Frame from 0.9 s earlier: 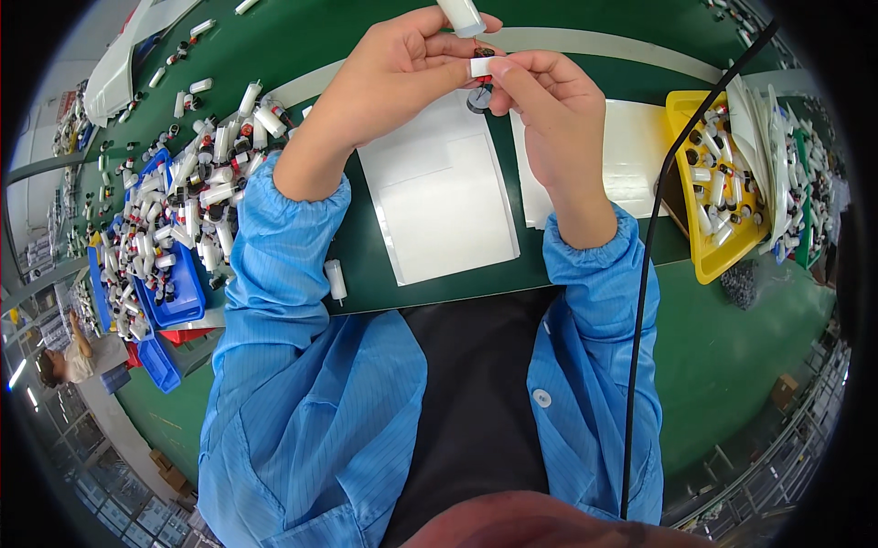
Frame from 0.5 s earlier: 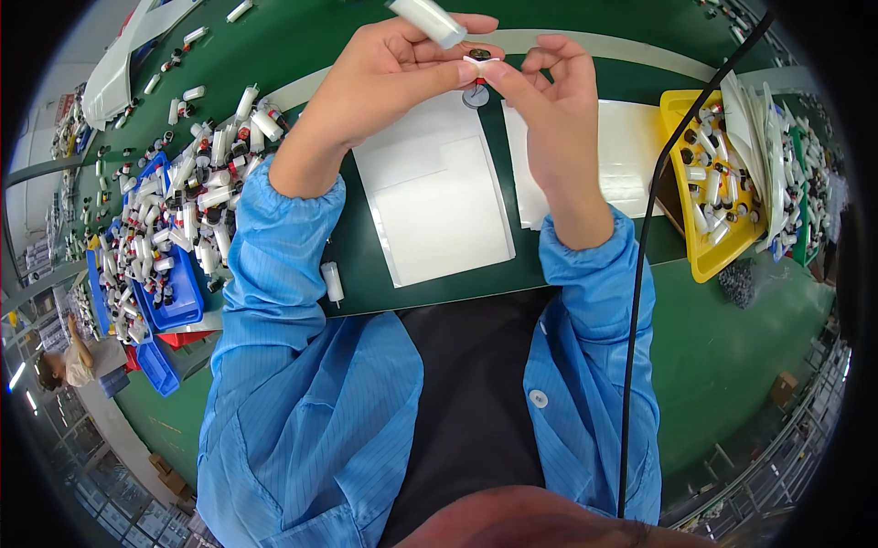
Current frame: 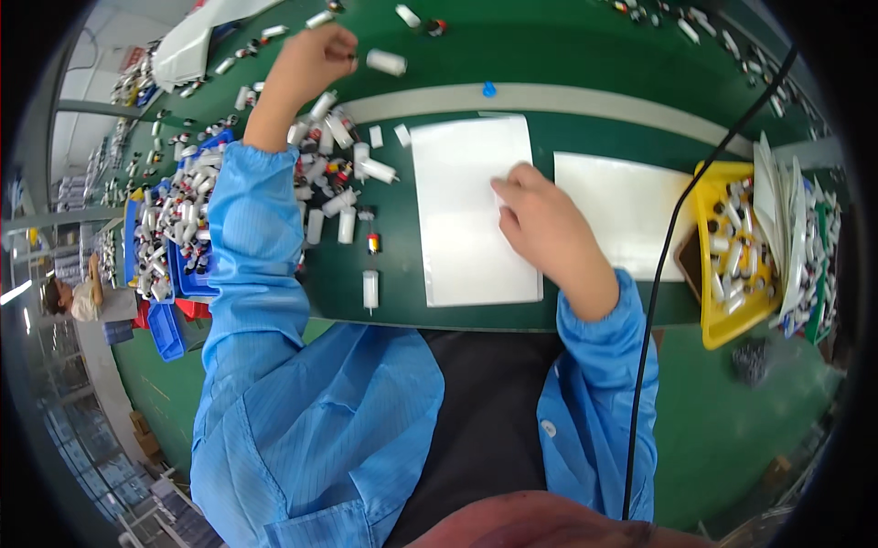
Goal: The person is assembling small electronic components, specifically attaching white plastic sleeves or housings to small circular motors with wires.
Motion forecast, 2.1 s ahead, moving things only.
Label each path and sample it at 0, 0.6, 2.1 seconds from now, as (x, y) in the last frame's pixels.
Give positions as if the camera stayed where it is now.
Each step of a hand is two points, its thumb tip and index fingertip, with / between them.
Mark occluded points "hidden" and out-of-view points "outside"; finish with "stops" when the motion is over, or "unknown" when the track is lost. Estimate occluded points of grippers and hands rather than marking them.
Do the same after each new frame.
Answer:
white plastic sleeve: (407, 15) outside (480, 90)
small black and red motor: (436, 26) (436, 26) (484, 131)
left hand: (353, 59)/(357, 37) outside/(427, 6) (465, 84)/(497, 113)
right hand: (512, 207)/(502, 189) (514, 210)/(518, 196) (529, 167)/(539, 156)

